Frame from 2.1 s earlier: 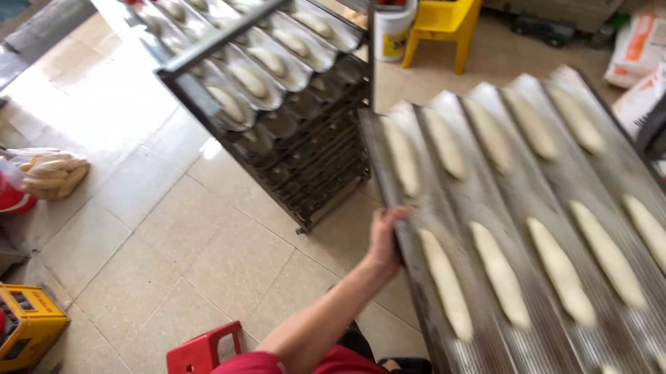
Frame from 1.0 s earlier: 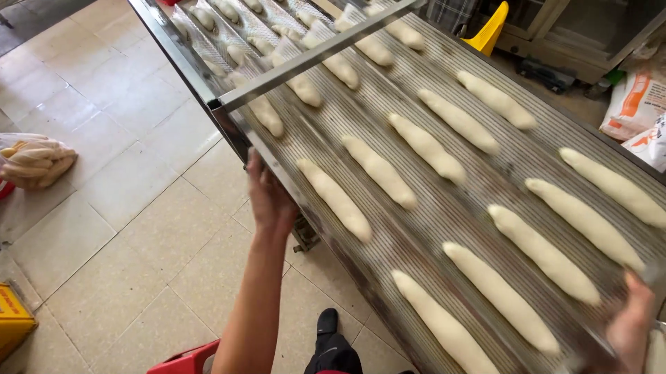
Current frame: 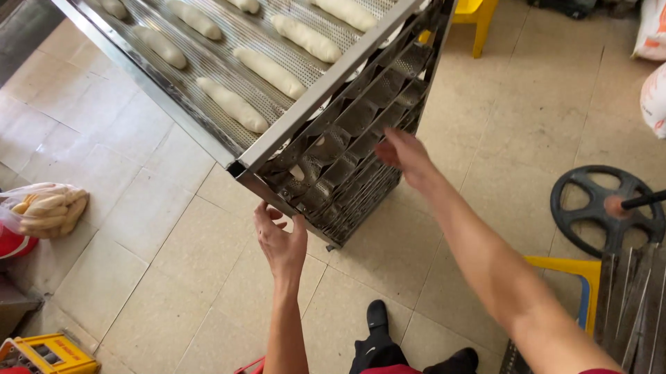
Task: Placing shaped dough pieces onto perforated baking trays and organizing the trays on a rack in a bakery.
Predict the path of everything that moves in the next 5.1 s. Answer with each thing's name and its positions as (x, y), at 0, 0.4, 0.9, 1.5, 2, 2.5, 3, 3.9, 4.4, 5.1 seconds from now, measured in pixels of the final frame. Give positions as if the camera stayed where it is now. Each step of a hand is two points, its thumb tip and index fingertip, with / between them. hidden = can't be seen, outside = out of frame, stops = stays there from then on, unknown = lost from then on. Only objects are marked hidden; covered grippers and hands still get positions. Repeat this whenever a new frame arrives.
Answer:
left hand: (298, 213)/(274, 199) (325, 235)/(294, 223) outside outside unknown
right hand: (384, 130)/(382, 131) (372, 143)/(364, 148) outside outside unknown

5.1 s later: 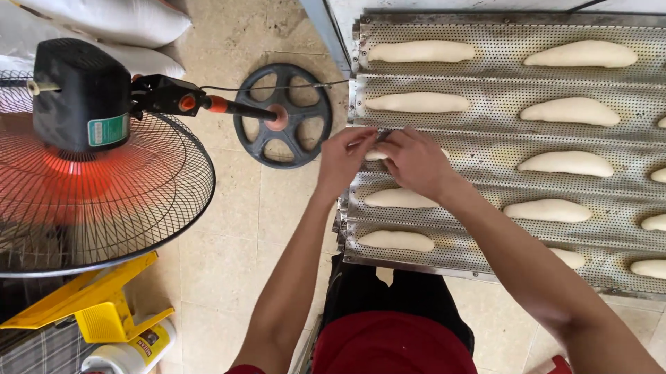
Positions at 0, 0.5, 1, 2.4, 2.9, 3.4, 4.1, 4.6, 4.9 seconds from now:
oblong dough piece: (401, 154) (388, 153) (402, 144) (389, 127) stops
oblong dough piece: (401, 198) (401, 198) (401, 198) (389, 183) (392, 187) (379, 172) stops
oblong dough piece: (396, 241) (396, 241) (396, 241) (396, 241) (396, 241) (396, 241) (369, 218) (384, 222) (391, 207)
left hand: (375, 138)/(375, 128) (373, 128)/(374, 123) (407, 148)/(401, 134) (392, 188)/(386, 172) (359, 182)/(358, 175) (344, 197)/(346, 185) (366, 216)/(366, 201) (356, 205)/(351, 194) (367, 193)/(362, 183)
right hand: (386, 165)/(378, 150) (381, 165)/(377, 151) (423, 163)/(423, 136) (407, 198)/(406, 174) (427, 196)/(430, 179) (388, 228)/(389, 215) (391, 231)/(390, 207) (432, 219)/(435, 205) (456, 201)/(455, 188)

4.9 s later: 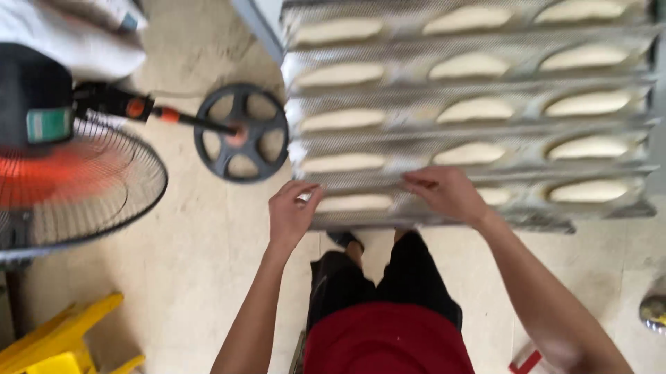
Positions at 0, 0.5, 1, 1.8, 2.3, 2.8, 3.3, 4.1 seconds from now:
oblong dough piece: (467, 19) (445, 18) (460, 2) (436, 40) stops
oblong dough piece: (476, 110) (476, 110) (476, 110) (476, 110) (476, 110) (476, 110) (435, 119) (465, 108)
left hand: (327, 187)/(322, 180) (432, 4)/(425, 19) outside (421, 30)/(410, 34) (462, 56)/(450, 56) (436, 62)/(426, 62) (433, 97)/(422, 94) (443, 102)/(437, 100)
right hand: (410, 186)/(408, 174) (445, 35)/(435, 25) (488, 10)/outside (447, 71)/(441, 59) (469, 81)/(466, 54) (489, 72)/(487, 56) (441, 131)/(433, 116) (486, 118)/(480, 98)

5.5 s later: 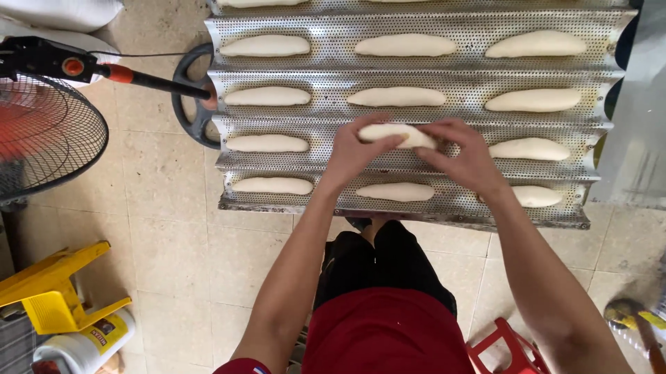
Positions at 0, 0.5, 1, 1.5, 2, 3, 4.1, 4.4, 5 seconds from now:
oblong dough piece: (396, 135) (394, 141) (394, 142) hidden hidden (404, 92) stops
oblong dough piece: (395, 192) (395, 192) (395, 192) (397, 189) (395, 179) (394, 148) stops
oblong dough piece: (536, 17) (536, 17) (536, 17) (536, 17) hidden hidden outside outside outside
left hand: (401, 141)/(396, 123) (365, 137)/(368, 133) (357, 141)/(341, 131) (397, 162)/(398, 173) (393, 169)/(394, 162) (362, 179)/(353, 157) outside outside outside
right hand: (418, 154)/(417, 129) (432, 149)/(431, 134) (430, 153)/(432, 136) (393, 194)/(390, 173) (420, 179)/(415, 162) (463, 155)/(461, 143) outside outside outside

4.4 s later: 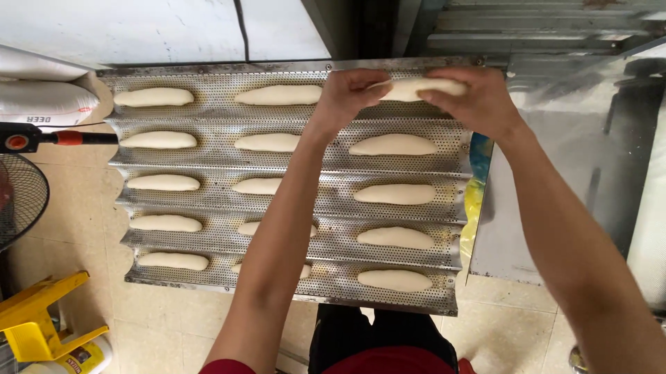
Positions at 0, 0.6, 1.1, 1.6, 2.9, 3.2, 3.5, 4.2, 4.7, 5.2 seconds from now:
oblong dough piece: (393, 145) (393, 145) (395, 144) (411, 138) (403, 147) stops
oblong dough piece: (394, 193) (394, 193) (394, 193) (394, 193) (408, 189) (413, 193) (404, 200) (395, 227) stops
left hand: (388, 83)/(389, 74) (371, 111)/(369, 87) (381, 126)/(381, 141) (387, 127)/(390, 118) (398, 174)/(397, 166) (372, 176)/(377, 171) (364, 185)/(358, 173) (388, 207)/(395, 210) (391, 221)/(392, 207) (362, 219)/(347, 204)
right hand: (426, 95)/(426, 74) (448, 112)/(452, 87) (389, 161)/(383, 143) (431, 146)/(428, 121) (433, 195)/(429, 169) (450, 188)/(449, 174) (450, 190)/(452, 178) (397, 240)/(394, 218) (428, 234)/(427, 211) (444, 229)/(447, 215)

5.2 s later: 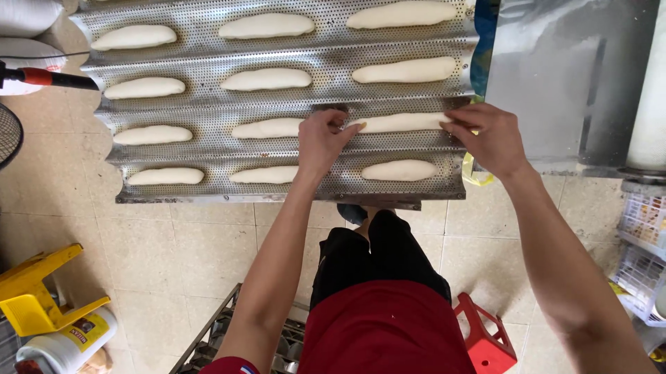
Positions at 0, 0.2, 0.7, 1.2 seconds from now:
oblong dough piece: (399, 170) (399, 170) (406, 166) (404, 151)
left hand: (362, 129)/(344, 118) (362, 138)/(351, 125) (397, 147)/(393, 158) (385, 152)/(384, 139)
right hand: (447, 127)/(449, 112) (419, 155)/(421, 137) (407, 179)/(402, 151) (433, 156)/(431, 139)

